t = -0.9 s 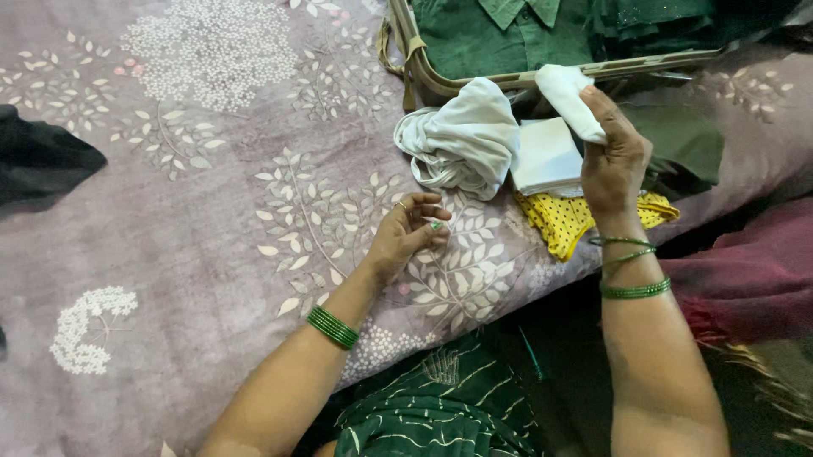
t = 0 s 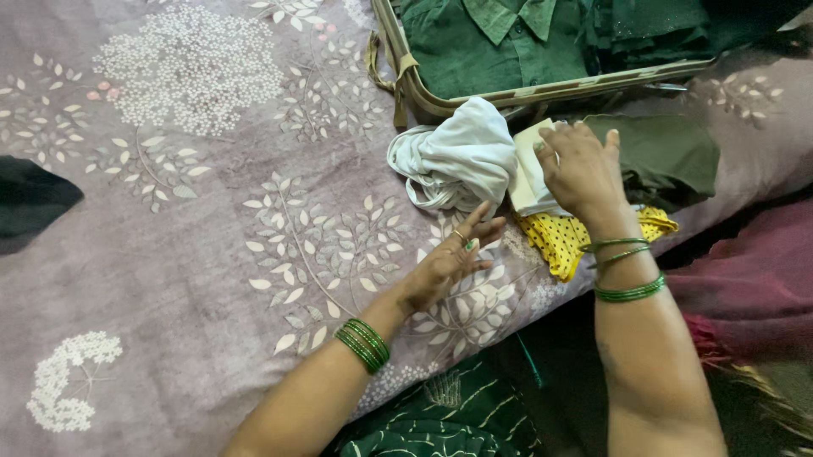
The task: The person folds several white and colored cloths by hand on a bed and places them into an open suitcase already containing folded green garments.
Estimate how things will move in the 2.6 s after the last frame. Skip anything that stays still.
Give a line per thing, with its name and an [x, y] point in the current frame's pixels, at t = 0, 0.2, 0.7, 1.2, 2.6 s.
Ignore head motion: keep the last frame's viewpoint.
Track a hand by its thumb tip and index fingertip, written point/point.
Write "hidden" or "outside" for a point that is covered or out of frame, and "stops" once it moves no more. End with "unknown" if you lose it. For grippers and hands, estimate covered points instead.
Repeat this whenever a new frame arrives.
small folded white cloth: [544, 159] [529, 172] [519, 168] [525, 187] [525, 187]
left hand: [481, 249]/[485, 201] [483, 240]/[491, 200] [475, 241]/[490, 208] [431, 233]/[450, 203] [136, 203]/[141, 192]
right hand: [544, 152]/[544, 135] [521, 156]/[529, 127] [513, 160]/[520, 133] [520, 165]/[532, 133] [206, 196]/[189, 185]

